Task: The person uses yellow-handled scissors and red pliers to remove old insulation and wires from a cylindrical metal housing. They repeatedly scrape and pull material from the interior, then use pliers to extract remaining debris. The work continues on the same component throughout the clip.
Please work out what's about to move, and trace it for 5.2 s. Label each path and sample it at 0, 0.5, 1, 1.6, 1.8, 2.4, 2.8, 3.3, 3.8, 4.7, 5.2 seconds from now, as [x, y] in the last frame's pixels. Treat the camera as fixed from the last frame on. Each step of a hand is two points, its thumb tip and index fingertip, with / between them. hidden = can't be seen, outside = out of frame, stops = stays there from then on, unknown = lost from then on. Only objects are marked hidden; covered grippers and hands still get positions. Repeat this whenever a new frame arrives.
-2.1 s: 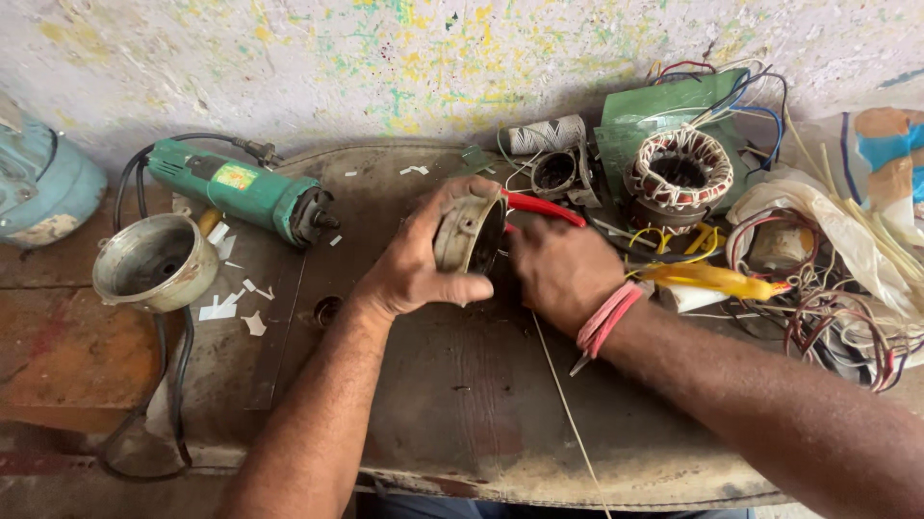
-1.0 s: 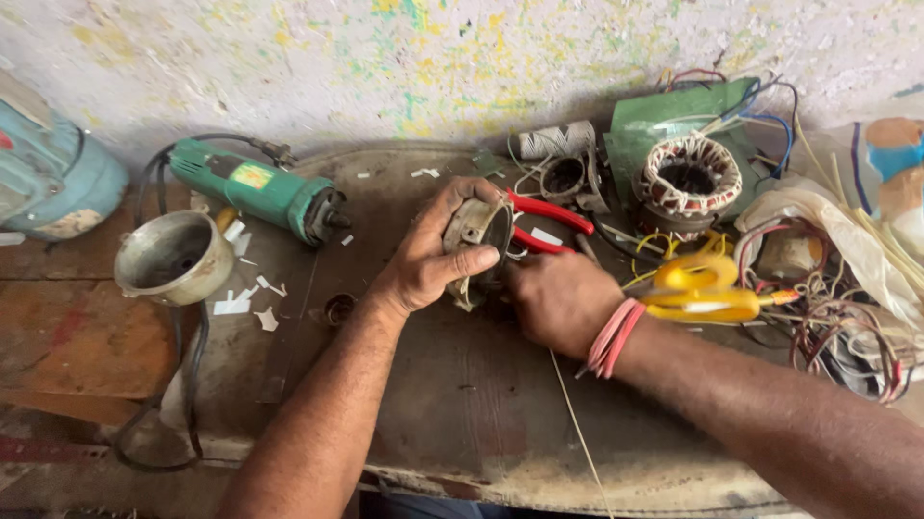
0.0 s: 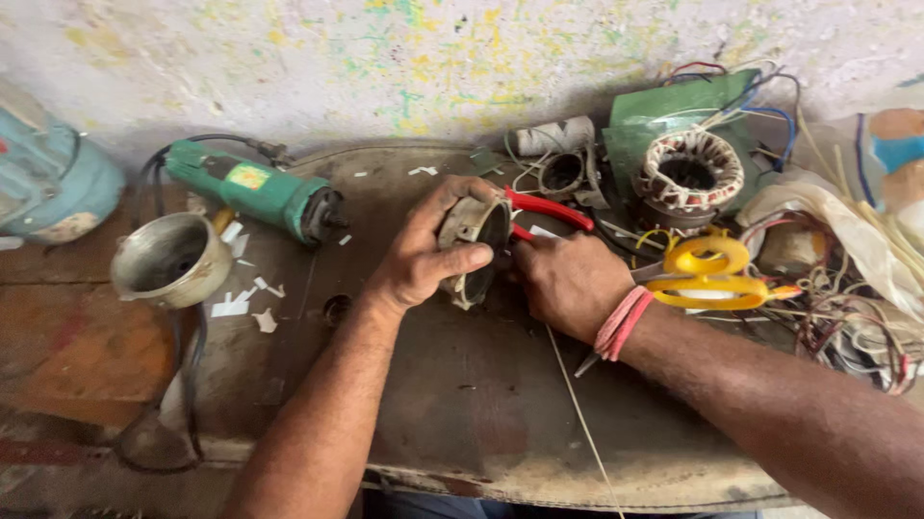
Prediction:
cylindrical metal housing: [475, 245] [475, 242] [477, 251] [479, 252] [478, 251] [482, 247] [480, 249] [483, 252] [479, 247] [472, 255] [496, 292]
yellow-handled scissors: [653, 275] [641, 288] [648, 280] [639, 297] [642, 295] [641, 294] [642, 284] [641, 293] [640, 294] [722, 254] [717, 248]
left hand: [485, 258]/[488, 199] [483, 256]/[486, 199] [489, 255]/[492, 204] [489, 258]/[494, 203] [491, 259]/[494, 207] [490, 259]/[495, 205] [488, 257]/[493, 203] [490, 260]/[494, 205] [485, 261]/[491, 204] [456, 278]/[450, 193] [461, 324]/[499, 267]
right hand: [528, 288]/[524, 271] [523, 278]/[515, 248] [521, 280]/[517, 258] [521, 299]/[512, 272] [521, 291]/[518, 274] [515, 294]/[503, 264] [519, 301]/[514, 280] [517, 297]/[504, 268] [518, 299]/[505, 270] [567, 242]/[579, 235] [568, 235]/[582, 228]

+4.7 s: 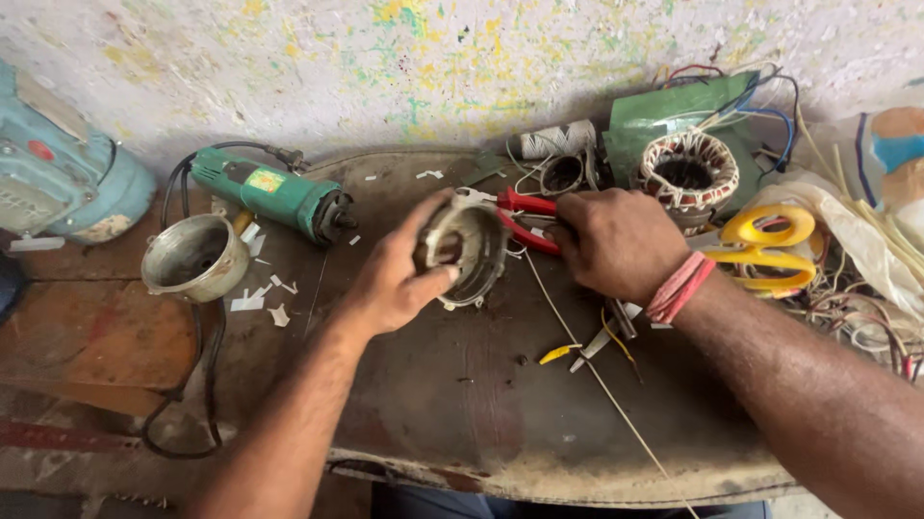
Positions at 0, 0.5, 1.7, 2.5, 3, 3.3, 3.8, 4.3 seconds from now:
cylindrical metal housing: [463, 251] [483, 285] [459, 240] [474, 248] [481, 249] stops
yellow-handled scissors: [707, 248] [705, 243] [687, 232] [650, 259] [647, 246] [648, 252] [655, 252] [655, 249]
left hand: [448, 273]/[444, 191] [452, 316]/[482, 260] [442, 248]/[442, 202] [470, 255]/[461, 202] [470, 254]/[469, 201] stops
right hand: [556, 237]/[568, 231] [558, 231]/[573, 224] [556, 242]/[565, 230] [537, 262]/[522, 235] [531, 272]/[521, 250] [532, 275]/[517, 244] [538, 278]/[529, 253] [537, 274]/[522, 235]

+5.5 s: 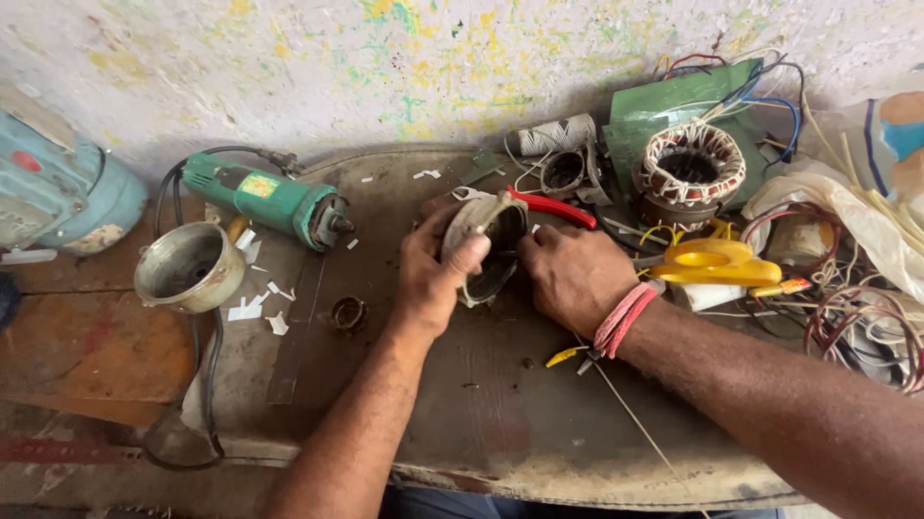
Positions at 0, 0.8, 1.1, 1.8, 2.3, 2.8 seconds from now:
yellow-handled scissors: [664, 264] [646, 284] [648, 280] [674, 258] [662, 281] [673, 257]
right hand: [539, 279]/[534, 256] [524, 291]/[519, 270] [532, 295]/[532, 282] [546, 287]/[547, 279] [529, 299]/[524, 284] [554, 280]/[554, 270]

